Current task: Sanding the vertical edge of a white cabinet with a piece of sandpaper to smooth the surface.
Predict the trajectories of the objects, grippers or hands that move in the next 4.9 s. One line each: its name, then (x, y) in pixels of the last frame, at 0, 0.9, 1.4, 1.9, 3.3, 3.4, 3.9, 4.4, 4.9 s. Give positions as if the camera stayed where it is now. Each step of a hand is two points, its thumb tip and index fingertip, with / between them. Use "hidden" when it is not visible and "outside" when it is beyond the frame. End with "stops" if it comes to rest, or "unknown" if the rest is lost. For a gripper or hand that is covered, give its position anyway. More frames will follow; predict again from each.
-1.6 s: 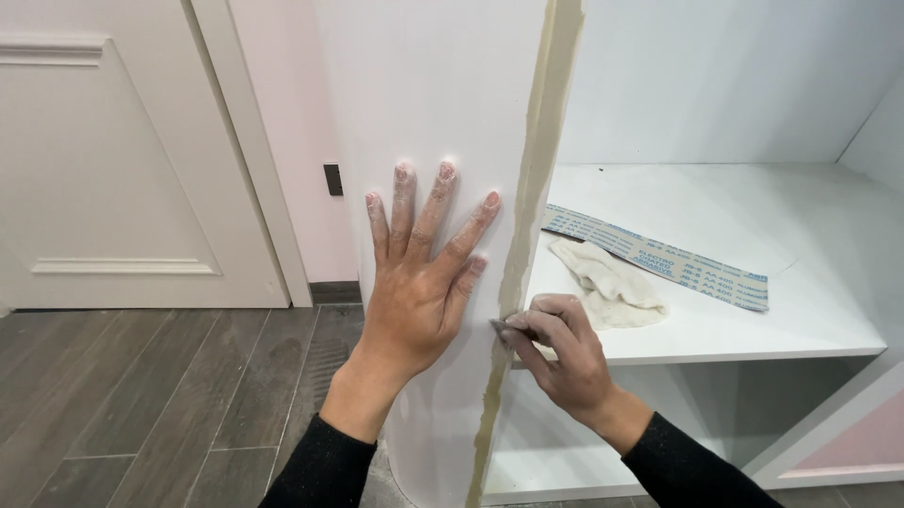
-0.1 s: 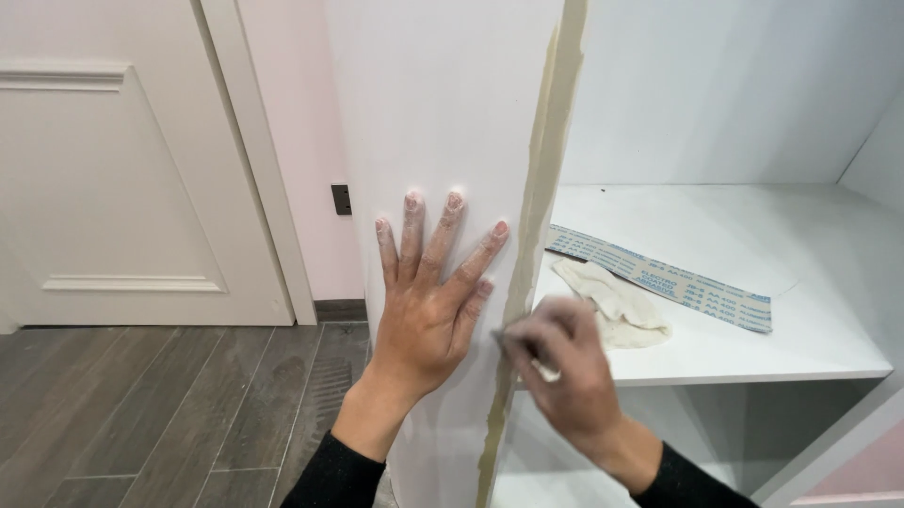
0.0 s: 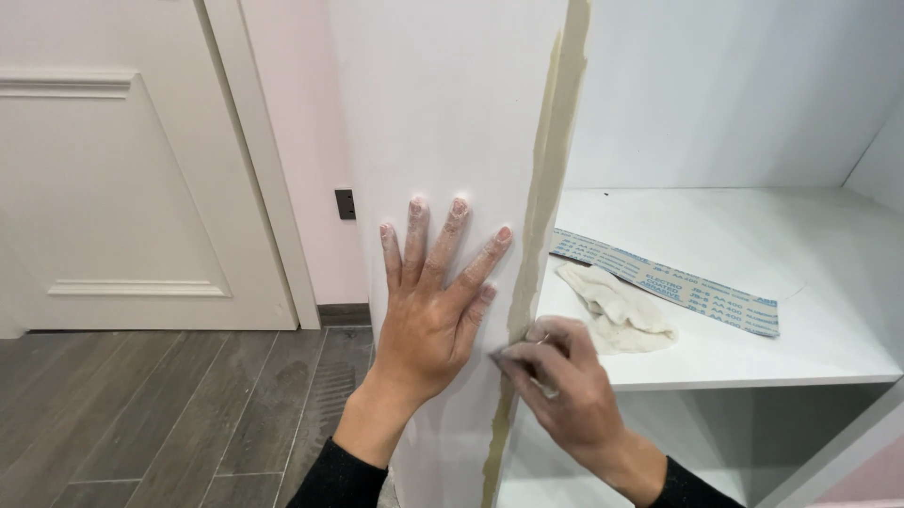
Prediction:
small folded piece of sandpaper: (497, 357) (505, 365) (502, 353) (523, 332) (550, 264) (528, 271) (531, 306) (531, 335) (514, 327)
left hand: (489, 284)/(505, 235) (489, 284)/(506, 236) (493, 284)/(507, 234) (494, 285)/(509, 237) (547, 269)/(534, 265) (537, 266)/(522, 267) (523, 310)/(530, 296) (526, 329)/(530, 326) (513, 318)/(511, 316)
right hand: (504, 363)/(512, 351) (522, 373)/(513, 362) (511, 362)/(511, 350) (531, 331)/(536, 327) (549, 279)/(571, 282) (530, 291)/(550, 296) (586, 289)/(573, 326) (599, 281)/(575, 310) (593, 282)/(572, 310)

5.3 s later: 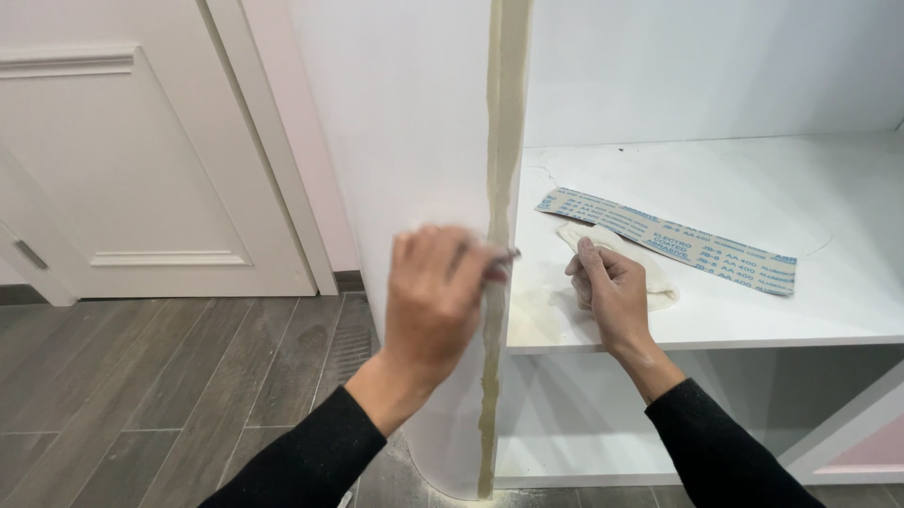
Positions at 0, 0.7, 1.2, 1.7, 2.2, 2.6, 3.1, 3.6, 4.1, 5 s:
small folded piece of sandpaper: (503, 260) (516, 287) (507, 207) (515, 277) (505, 207) (524, 286) (471, 244) (491, 231) (504, 246) (480, 198)
left hand: (510, 260)/(496, 258) (533, 286)/(511, 280) (518, 198)/(502, 198) (522, 271)/(506, 272) (523, 205)/(498, 196) (539, 280)/(527, 271) (493, 249)/(466, 219) (495, 237)/(487, 229) (499, 256)/(499, 249) (483, 202)/(487, 189)

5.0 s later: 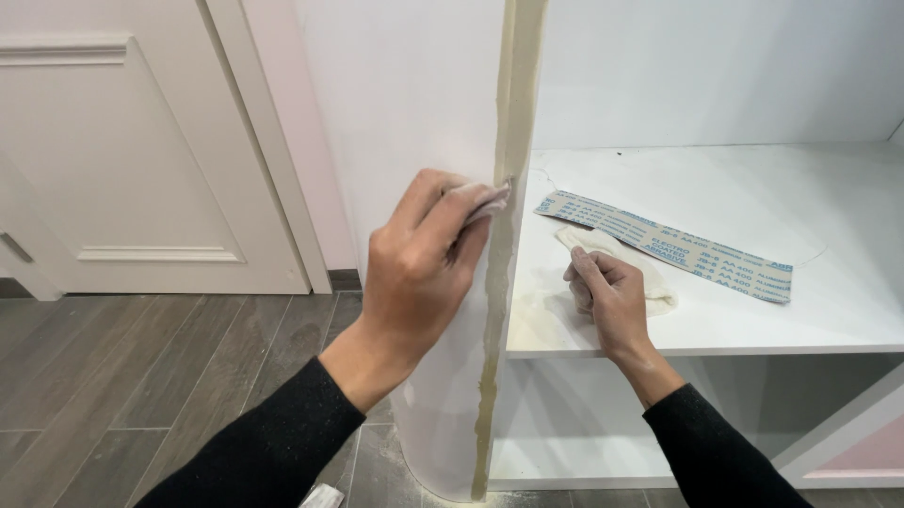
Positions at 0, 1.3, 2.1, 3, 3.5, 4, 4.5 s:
small folded piece of sandpaper: (486, 200) (489, 210) (502, 268) (501, 301) (496, 281) (484, 269) (499, 324)
left hand: (488, 205)/(494, 192) (489, 216)/(486, 213) (499, 273)/(503, 265) (491, 304)/(499, 295) (492, 293)/(494, 281) (482, 280)/(487, 262) (500, 327)/(498, 315)

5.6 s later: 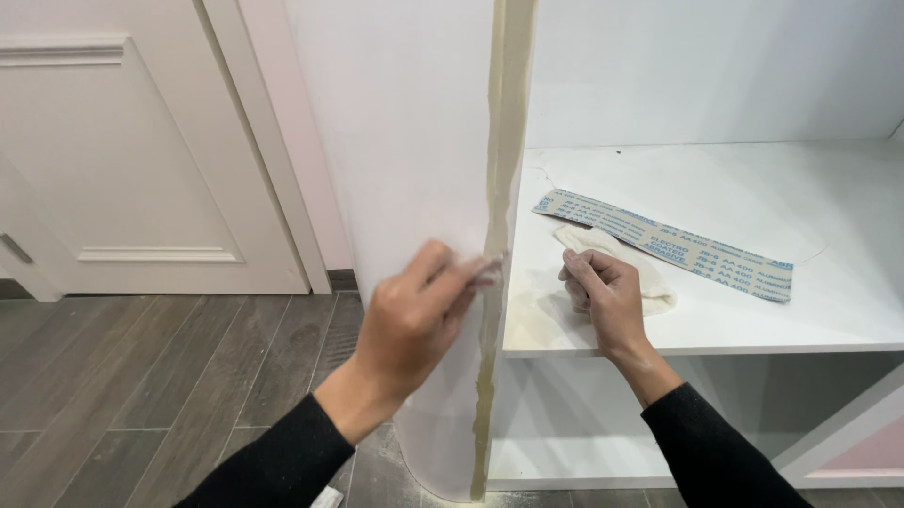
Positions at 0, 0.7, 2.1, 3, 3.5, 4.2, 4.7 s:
small folded piece of sandpaper: (487, 271) (471, 226) (508, 288) (500, 255) (494, 204) (502, 236) (489, 194)
left hand: (488, 280)/(493, 265) (471, 220)/(476, 216) (498, 292)/(504, 283) (505, 260)/(503, 251) (497, 207)/(492, 196) (500, 244)/(503, 232) (493, 195)/(489, 185)

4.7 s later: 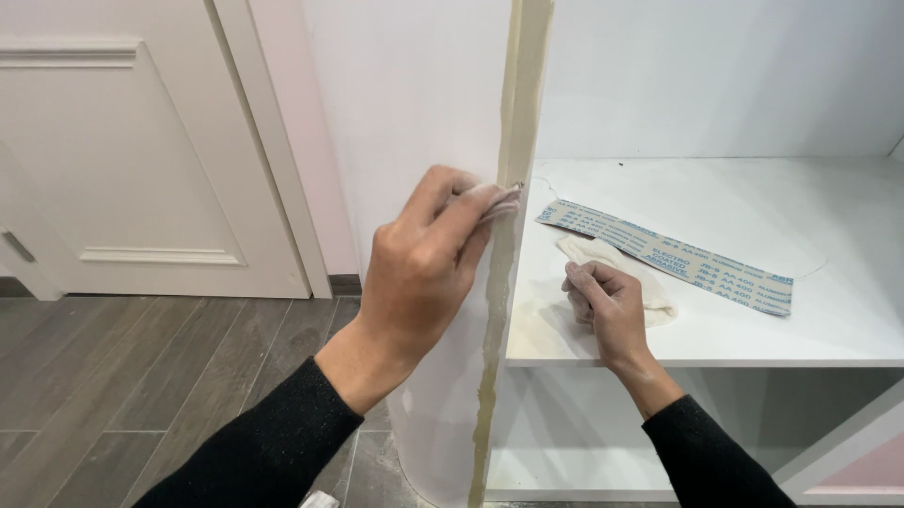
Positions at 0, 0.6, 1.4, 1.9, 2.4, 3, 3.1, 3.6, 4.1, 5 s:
small folded piece of sandpaper: (500, 202) (504, 232) (506, 185) (526, 239) (474, 33) (548, 114) (535, 109) (527, 0) (513, 64) (515, 259)
left hand: (504, 204)/(500, 193) (506, 235)/(511, 224) (515, 207)/(520, 184) (515, 239)/(529, 236) (478, 35)/(479, 33) (549, 126)/(538, 114) (543, 129)/(529, 113) (535, 10)/(502, 17) (523, 70)/(508, 57) (519, 264)/(519, 252)

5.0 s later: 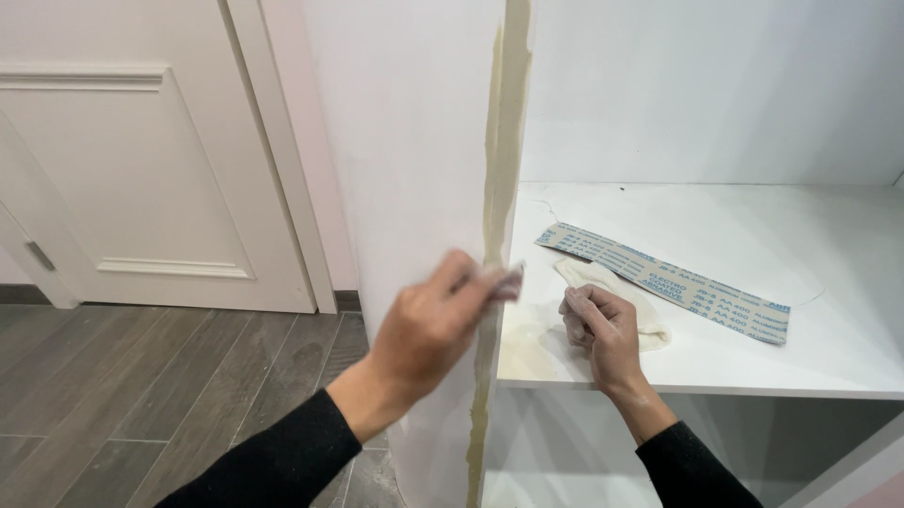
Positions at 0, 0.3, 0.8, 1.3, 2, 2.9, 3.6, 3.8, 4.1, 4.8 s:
small folded piece of sandpaper: (507, 284) (512, 333) (482, 262) (565, 302) (527, 246) (547, 263) (540, 284) (543, 277) (535, 275) (526, 285)
left hand: (511, 288)/(511, 278) (512, 343)/(512, 325) (488, 256)/(483, 242) (553, 289)/(566, 284) (533, 290)/(520, 255) (522, 285)/(530, 246) (532, 310)/(521, 263) (520, 300)/(522, 282) (523, 285)/(503, 272) (517, 300)/(502, 284)
right hand: (571, 290)/(559, 311) (571, 292)/(567, 321) (568, 295)/(565, 325) (623, 286)/(583, 316) (559, 261)/(544, 253) (557, 263)/(555, 255) (557, 292)/(557, 252) (553, 279)/(563, 234) (538, 292)/(560, 230) (540, 313)/(553, 272)

